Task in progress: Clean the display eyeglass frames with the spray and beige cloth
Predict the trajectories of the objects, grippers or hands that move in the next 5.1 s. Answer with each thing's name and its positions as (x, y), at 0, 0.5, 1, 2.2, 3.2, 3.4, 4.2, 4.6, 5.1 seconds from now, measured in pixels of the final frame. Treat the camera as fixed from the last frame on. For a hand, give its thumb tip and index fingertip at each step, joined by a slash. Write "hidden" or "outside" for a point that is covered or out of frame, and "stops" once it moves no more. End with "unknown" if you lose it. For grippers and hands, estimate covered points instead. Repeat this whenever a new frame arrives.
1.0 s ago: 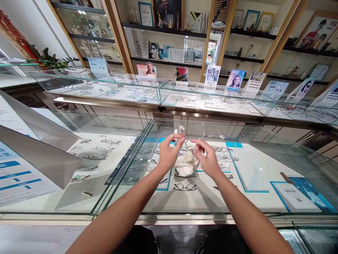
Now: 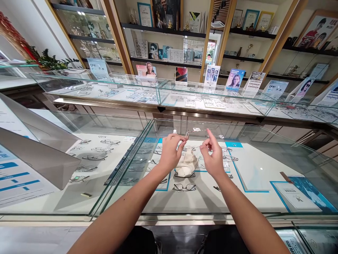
thin metal-framed eyeglasses: (187, 135) (191, 140) (192, 141) (199, 138) (196, 142) (196, 141) (196, 141) (197, 141) (191, 145)
small white spray bottle: (175, 133) (175, 133) (175, 133) (179, 143) (172, 145) (172, 146) (173, 142) (170, 145) (175, 148)
left hand: (184, 142)/(186, 143) (190, 145)/(189, 147) (190, 146)/(190, 146) (183, 137)/(186, 144) (168, 130)/(174, 153) (167, 130)/(172, 155) (167, 129)/(177, 149) (165, 130)/(169, 152) (182, 141)/(177, 156)
right hand: (202, 146)/(206, 129) (190, 152)/(187, 143) (194, 148)/(190, 145) (198, 145)/(193, 144) (195, 146)/(192, 150) (195, 146)/(192, 148) (196, 145)/(193, 149) (196, 145)/(193, 149) (194, 148)/(191, 152)

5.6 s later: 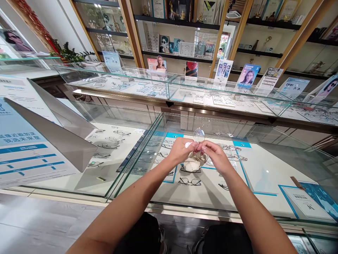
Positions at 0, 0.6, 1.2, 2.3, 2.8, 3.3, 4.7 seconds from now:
thin metal-framed eyeglasses: (200, 143) (208, 138) (214, 135) (217, 133) stops
small white spray bottle: (188, 145) (191, 145) (180, 132) stops
beige cleaning cloth: (193, 162) (193, 162) (193, 162) (196, 157) (196, 148) hidden (195, 156)
left hand: (197, 142)/(188, 153) (199, 143)/(190, 151) (182, 137)/(181, 135) (198, 151)/(190, 154) (200, 145)/(199, 142) unknown
right hand: (202, 146)/(199, 151) (210, 140)/(205, 143) (215, 137)/(211, 139) (218, 135)/(215, 137) stops

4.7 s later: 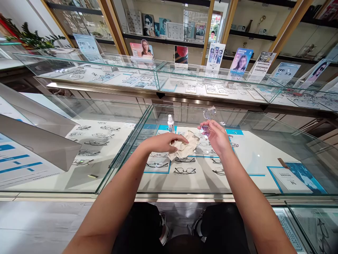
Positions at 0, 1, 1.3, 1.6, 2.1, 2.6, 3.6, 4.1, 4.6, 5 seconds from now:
thin metal-framed eyeglasses: (208, 121) (208, 120) (207, 121) (207, 122) (204, 124) (203, 124) (198, 125) (194, 126) (196, 125) (197, 126)
beige cleaning cloth: (184, 146) (175, 142) (175, 144) (176, 143) (188, 144) (189, 144) (191, 145) (194, 142) (193, 143) (190, 141)
left hand: (175, 150)/(187, 145) (176, 121)/(175, 119) (177, 120)/(172, 122) (181, 121)/(176, 128) (196, 136)/(190, 139) (195, 134)/(197, 136) (200, 138)/(198, 139) (201, 142)/(200, 137) (194, 133)/(194, 141) (195, 133)/(192, 140)
right hand: (209, 122)/(206, 125) (209, 122)/(206, 125) (209, 123)/(206, 125) (208, 123)/(205, 126) (205, 125)/(201, 127) (202, 126)/(198, 128) (198, 130)/(195, 131) (197, 130)/(194, 131) stops

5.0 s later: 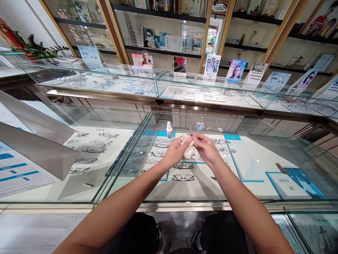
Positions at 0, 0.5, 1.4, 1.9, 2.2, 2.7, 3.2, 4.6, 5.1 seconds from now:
thin metal-framed eyeglasses: (195, 133) (196, 132) (196, 132) (197, 132) (208, 125) (194, 135) (193, 133) (183, 144) (181, 150)
beige cleaning cloth: (188, 148) (187, 148) (187, 154) (188, 148) (184, 147) (191, 160) (189, 157) (179, 161) (177, 154)
left hand: (193, 139)/(190, 146) (195, 141)/(193, 145) (195, 143)/(193, 146) (189, 135)/(191, 144) (181, 129)/(182, 139) (187, 137)/(192, 144) (184, 135)/(193, 142) (184, 136)/(187, 145) (185, 136)/(181, 146)
right hand: (193, 138)/(192, 139) (195, 138)/(194, 137) (195, 137)/(194, 138) (196, 135)/(196, 136) (209, 129)/(207, 129) (198, 137)/(194, 136) (197, 138)/(192, 136) (191, 148)/(184, 148) (192, 143)/(191, 145)

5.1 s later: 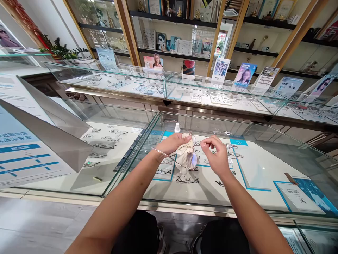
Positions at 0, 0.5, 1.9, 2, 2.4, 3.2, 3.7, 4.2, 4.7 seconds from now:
thin metal-framed eyeglasses: (189, 152) (193, 149) (194, 148) (196, 148) (195, 148) (196, 148) (195, 149) (195, 149) (203, 149)
beige cleaning cloth: (185, 155) (188, 153) (195, 142) (195, 141) (192, 143) (191, 144) (193, 143) (193, 143) (182, 151)
left hand: (194, 138)/(189, 147) (196, 136)/(185, 144) (199, 142)/(198, 142) (198, 141)/(199, 141) (199, 146)/(196, 143) (198, 143)/(195, 141) (196, 141)/(194, 142) (194, 134)/(193, 141) (185, 134)/(183, 142)
right hand: (201, 145)/(199, 147) (197, 147)/(199, 149) (197, 147)/(197, 150) (199, 146)/(198, 149) (198, 147)/(198, 150) (198, 146)/(198, 149) (198, 147)/(197, 149) (198, 147)/(197, 149) (209, 150)/(204, 155)

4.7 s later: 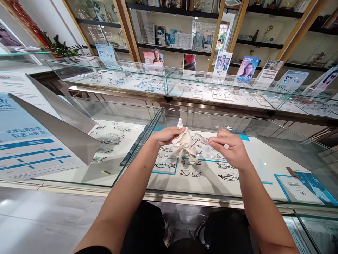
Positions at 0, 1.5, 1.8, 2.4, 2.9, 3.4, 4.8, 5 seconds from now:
thin metal-framed eyeglasses: (206, 143) (197, 133) (198, 136) (197, 140) stops
beige cleaning cloth: (185, 145) (194, 131) (196, 133) (197, 131) (195, 134) (197, 134) (198, 131) (197, 134)
left hand: (187, 129)/(186, 137) (194, 127)/(198, 131) (196, 129)/(200, 134) (196, 129)/(199, 131) (199, 134)/(196, 135) stops
right hand: (212, 143)/(207, 148) (200, 137)/(198, 136) (201, 136)/(199, 136) (200, 140)/(198, 142) (197, 142)/(196, 144) (197, 141)/(194, 144) (200, 138)/(199, 141) (197, 140)/(195, 143)

